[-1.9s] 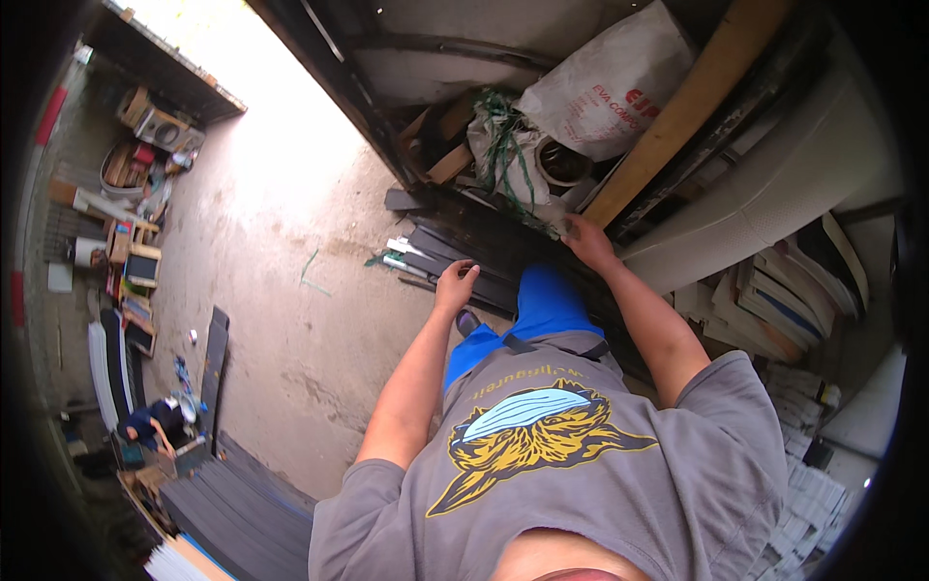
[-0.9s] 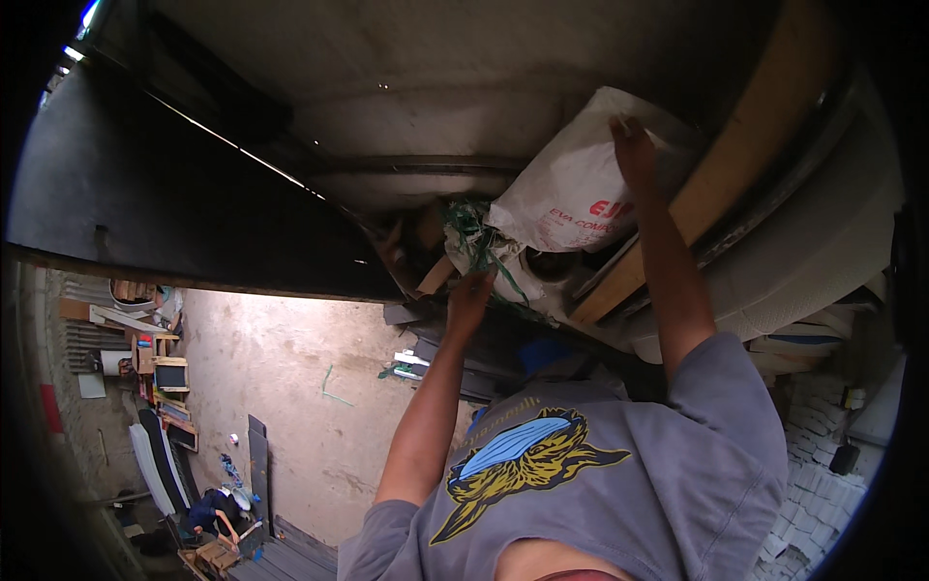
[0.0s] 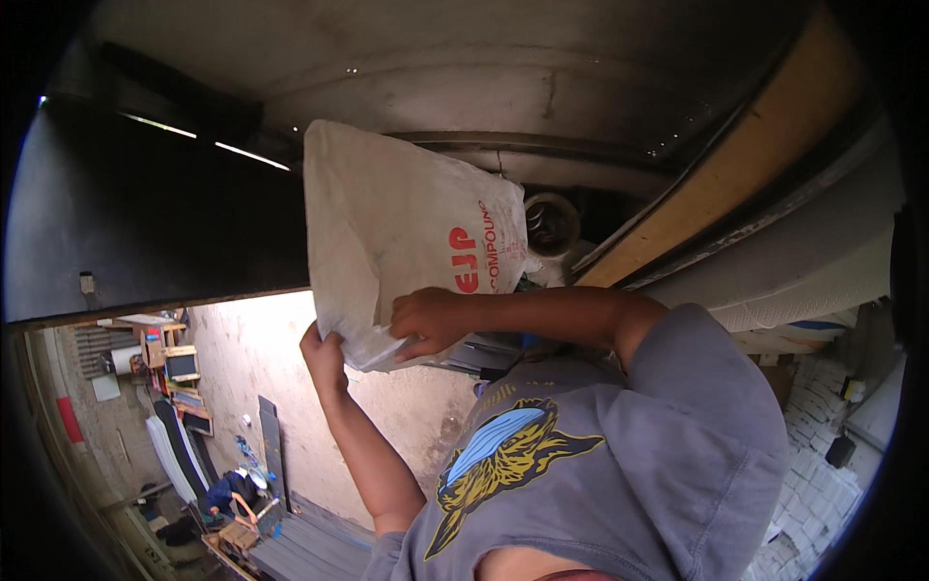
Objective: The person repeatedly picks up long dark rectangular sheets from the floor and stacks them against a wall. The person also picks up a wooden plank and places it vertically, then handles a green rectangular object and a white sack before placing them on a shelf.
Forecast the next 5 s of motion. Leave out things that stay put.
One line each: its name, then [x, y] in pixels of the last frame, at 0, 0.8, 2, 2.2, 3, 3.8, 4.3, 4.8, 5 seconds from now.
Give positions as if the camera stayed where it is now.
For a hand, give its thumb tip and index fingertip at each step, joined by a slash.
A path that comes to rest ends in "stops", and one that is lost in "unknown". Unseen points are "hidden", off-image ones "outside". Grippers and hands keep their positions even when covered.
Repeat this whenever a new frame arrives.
white woven sack with red lettering: [411, 240] [364, 381] [424, 544] [442, 558] outside outside outside outside outside
left hand: [336, 334]/[334, 314] [339, 451]/[344, 462] [460, 565]/[474, 573] [475, 574]/[481, 572] outside outside outside outside outside
right hand: [405, 360]/[413, 338] [425, 416]/[416, 401] [437, 535]/[442, 540] [453, 552]/[456, 556] outside outside outside outside outside

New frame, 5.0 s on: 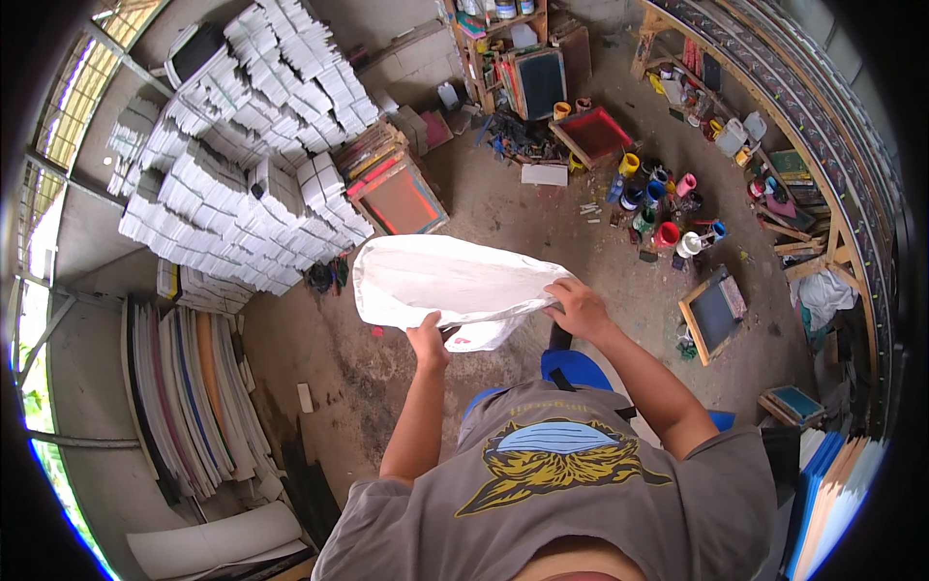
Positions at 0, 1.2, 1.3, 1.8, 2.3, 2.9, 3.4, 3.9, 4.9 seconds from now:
white woven sack with red lettering: [454, 288] [463, 155] [463, 155] [479, 165] [482, 179] [485, 192] stops
left hand: [439, 311]/[428, 300] [450, 203]/[431, 200] [455, 198]/[435, 198] [477, 175]/[459, 183] [479, 179]/[470, 176] [484, 184]/[474, 183] [505, 149]/[495, 139] [542, 152]/[531, 138] [534, 165]/[521, 158]
right hand: [550, 309]/[551, 290] [519, 160]/[517, 142] [516, 162]/[514, 145] [515, 152]/[521, 145] [522, 140]/[540, 129] [516, 149]/[524, 146] [521, 126]/[526, 121] [525, 109]/[512, 108] [532, 108]/[517, 108]

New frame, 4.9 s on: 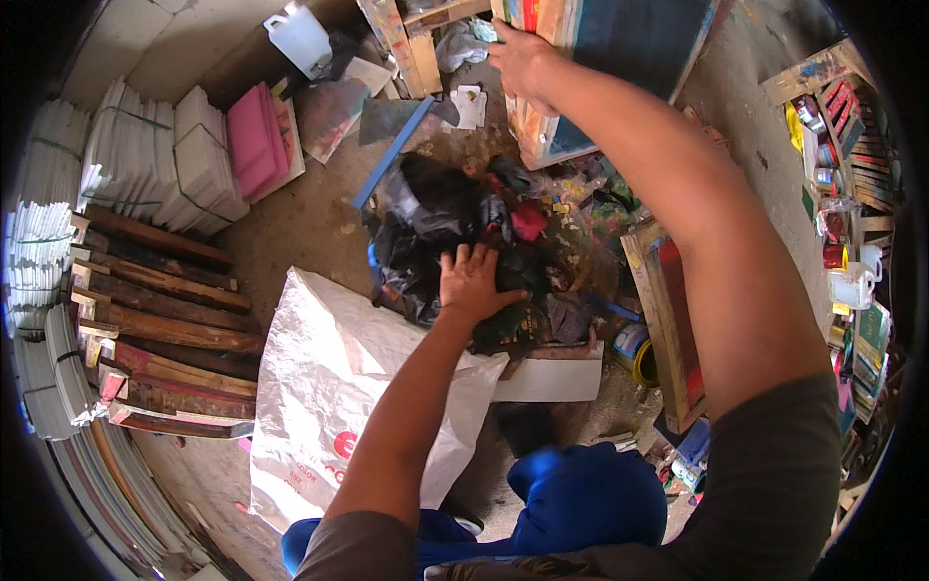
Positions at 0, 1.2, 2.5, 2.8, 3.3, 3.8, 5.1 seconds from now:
crumpled black plastic bag: [433, 225] [535, 221] stops
bunch of paint-stained green scraps: [602, 189] [602, 189] [602, 189] [602, 189] [602, 189] [604, 192] [493, 208]
left hand: [522, 296]/[492, 252] [513, 64]/[460, 43] [536, 61]/[468, 33] [561, 38]/[496, 4] [585, 15]/outside [570, 5]/outside [559, 36]/outside
right hand: [564, 112]/[514, 94] [643, 141]/[667, 112] [622, 150]/[628, 127] [659, 67]/[689, 61] [573, 134]/[601, 136] [549, 152]/[583, 141] [484, 234]/[503, 202]

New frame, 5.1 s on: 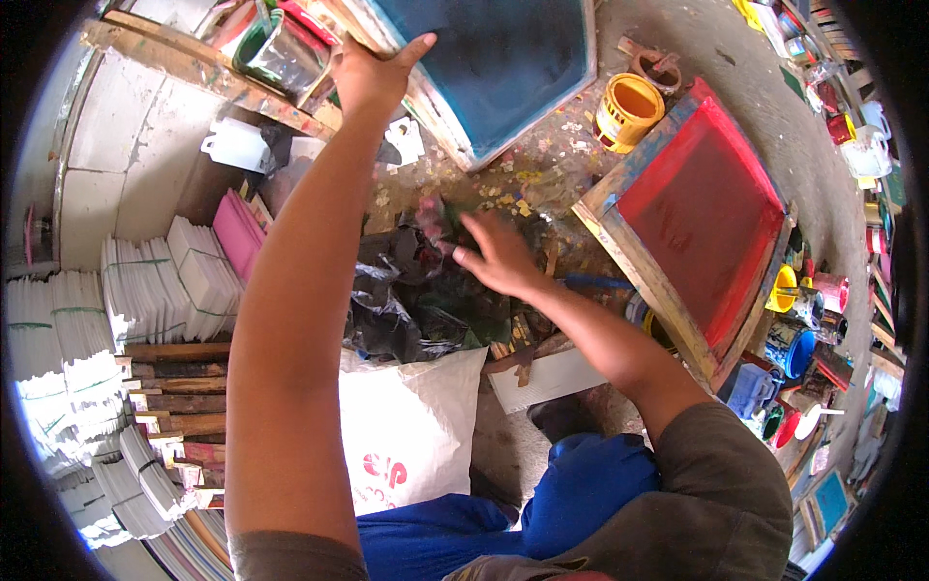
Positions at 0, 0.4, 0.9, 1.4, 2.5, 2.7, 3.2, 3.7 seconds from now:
crumpled black plastic bag: [395, 298] [395, 298] [392, 298] [390, 299] [383, 303] [373, 302] [355, 315] [341, 311]
long blue strip: [359, 181] [359, 181] [359, 181] [359, 181] [387, 234] [386, 228] [422, 213] [422, 213]
dark green sheet scrap: [338, 185] [338, 185] [338, 185] [339, 190] [427, 223] [414, 228] [425, 233] [425, 233]
bunch of paint-stained green scraps: [453, 229] [468, 207] stops
left hand: [433, 43]/[368, 34] [399, 158]/[351, 148] [424, 309]/[385, 283] [437, 311]/[396, 283] [395, 297]/[396, 292] [370, 291]/[374, 289] [317, 300]/[325, 288] [349, 294]/[349, 287]
right hand: [458, 255]/[468, 216] [474, 251]/[484, 229] [418, 230]/[420, 224] [361, 228]/[340, 191] [427, 308]/[402, 248] [419, 295]/[408, 234] [379, 292]/[363, 269] [357, 280]/[349, 263]

